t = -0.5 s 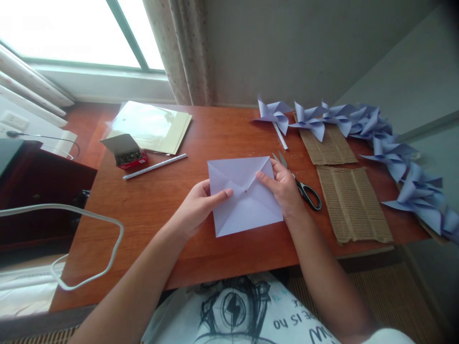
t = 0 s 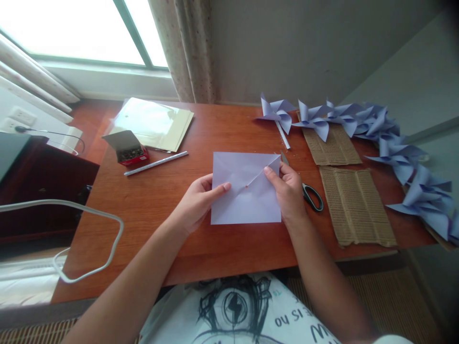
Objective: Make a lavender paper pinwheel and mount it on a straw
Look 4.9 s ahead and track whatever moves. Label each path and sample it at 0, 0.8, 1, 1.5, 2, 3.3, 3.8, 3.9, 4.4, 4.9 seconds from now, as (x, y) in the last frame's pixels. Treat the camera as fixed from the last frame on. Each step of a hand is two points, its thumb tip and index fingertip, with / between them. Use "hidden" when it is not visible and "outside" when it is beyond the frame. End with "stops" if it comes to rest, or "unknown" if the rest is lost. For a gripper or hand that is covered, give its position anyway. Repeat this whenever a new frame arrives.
creased lavender paper square: (246, 187) (245, 182) (254, 159) (235, 161) (224, 155) (204, 151) (209, 155) (210, 155) (215, 159) (218, 162)
black and white scissors: (301, 186) (301, 186) (301, 186) (301, 186) (295, 186) (255, 220) (253, 218) stops
left hand: (235, 187)/(235, 182) (216, 168)/(227, 174) (211, 168)/(231, 175) (234, 184)/(230, 189) (227, 178)/(224, 185) (209, 168)/(213, 176) (215, 171)/(216, 179) (215, 172)/(217, 179) (219, 173)/(222, 185) (223, 175)/(224, 184)
right hand: (266, 167)/(264, 165) (274, 162)/(271, 168) (289, 156)/(279, 157) (294, 158)/(276, 160) (300, 207)/(307, 190) (260, 242)/(251, 214) (256, 238)/(248, 213) stops

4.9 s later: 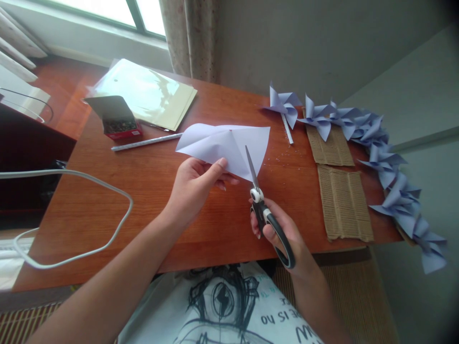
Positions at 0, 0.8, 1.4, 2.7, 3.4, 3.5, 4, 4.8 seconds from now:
creased lavender paper square: (228, 145) (227, 144) (227, 144) (226, 143) (226, 143) (225, 143) (220, 150) (222, 156)
right hand: (263, 225)/(251, 200) (259, 223)/(251, 200) (257, 225)/(251, 202) (256, 225)/(251, 203) (254, 226)/(250, 205) (253, 228)/(250, 206) (249, 230)/(248, 209) (260, 228)/(244, 207)

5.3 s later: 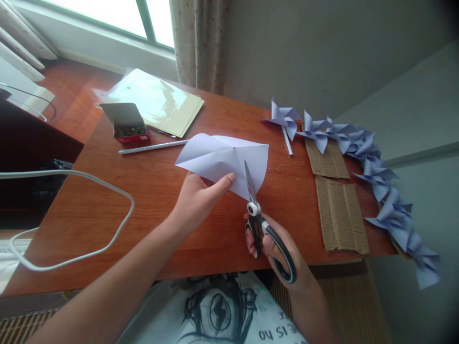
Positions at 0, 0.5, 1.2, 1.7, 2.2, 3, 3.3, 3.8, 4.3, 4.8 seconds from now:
creased lavender paper square: (229, 160) (224, 156) (220, 152) (226, 154) (235, 163) stops
black and white scissors: (257, 217) (261, 225) (283, 236) (282, 234) (272, 222) (264, 212) stops
left hand: (239, 174)/(236, 166) (234, 170)/(232, 162) (233, 171)/(231, 168) (238, 176)/(235, 170) (244, 179)/(240, 174) (245, 182)/(242, 185) stops
right hand: (264, 236)/(246, 219) (271, 248)/(251, 230) (296, 262)/(272, 237) (295, 260)/(271, 235) (281, 246)/(262, 224) (263, 232)/(251, 210) (261, 231)/(251, 209) stops

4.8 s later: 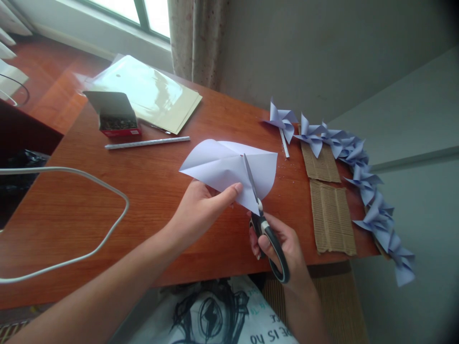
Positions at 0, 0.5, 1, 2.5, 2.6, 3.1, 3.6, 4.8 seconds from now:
creased lavender paper square: (234, 167) (234, 166) (234, 165) (247, 187) (248, 192) (256, 173) (244, 173) (225, 148)
black and white scissors: (262, 216) (262, 215) (261, 216) (291, 190) (295, 189) (307, 189) (292, 190) (262, 232)
left hand: (246, 185)/(241, 190) (246, 185)/(241, 188) (246, 184)/(240, 189) (242, 198)/(245, 185) (243, 210)/(249, 190) (227, 168)/(240, 178) (253, 191)/(250, 188) (235, 172)/(229, 181)
right hand: (258, 237)/(248, 212) (258, 236)/(247, 212) (256, 235)/(246, 212) (296, 200)/(278, 192) (295, 198)/(282, 188) (289, 199)/(293, 184) (267, 196)/(275, 187) (269, 257)/(248, 231)

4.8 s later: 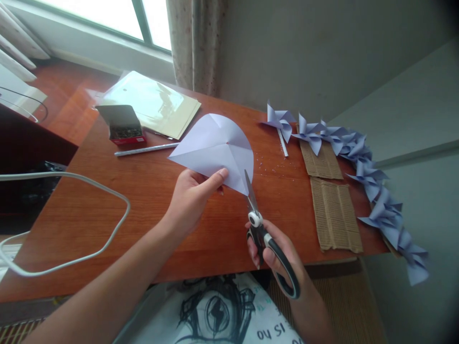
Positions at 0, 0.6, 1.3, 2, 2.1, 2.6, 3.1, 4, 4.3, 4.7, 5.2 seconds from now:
right hand: (265, 249)/(247, 228) (263, 245)/(246, 224) (262, 244)/(245, 222) (261, 242)/(246, 221) (259, 242)/(247, 222) (258, 242)/(245, 222) (255, 241)/(244, 222) stops

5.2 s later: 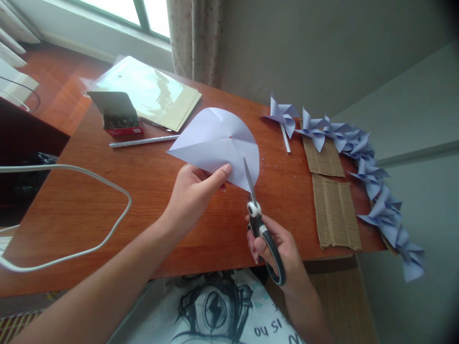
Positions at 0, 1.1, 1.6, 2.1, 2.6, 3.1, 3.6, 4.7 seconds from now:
creased lavender paper square: (222, 143) (222, 144) (222, 145) (226, 141) (210, 142) (214, 140) (214, 139) (218, 148)
black and white scissors: (257, 218) (256, 219) (258, 221) (258, 217) (262, 231) (290, 238) (280, 230) (275, 227)
left hand: (236, 169)/(229, 178) (235, 169)/(230, 178) (236, 169)/(230, 179) (237, 171)/(231, 181) (228, 162)/(224, 168) (236, 168)/(229, 175) (238, 172)/(230, 183) (241, 175)/(235, 183)
right hand: (254, 237)/(245, 220) (252, 238)/(244, 221) (260, 242)/(245, 223) (260, 240)/(245, 220) (274, 249)/(255, 228) (315, 272)/(274, 244) (296, 254)/(266, 235) (284, 249)/(262, 232)

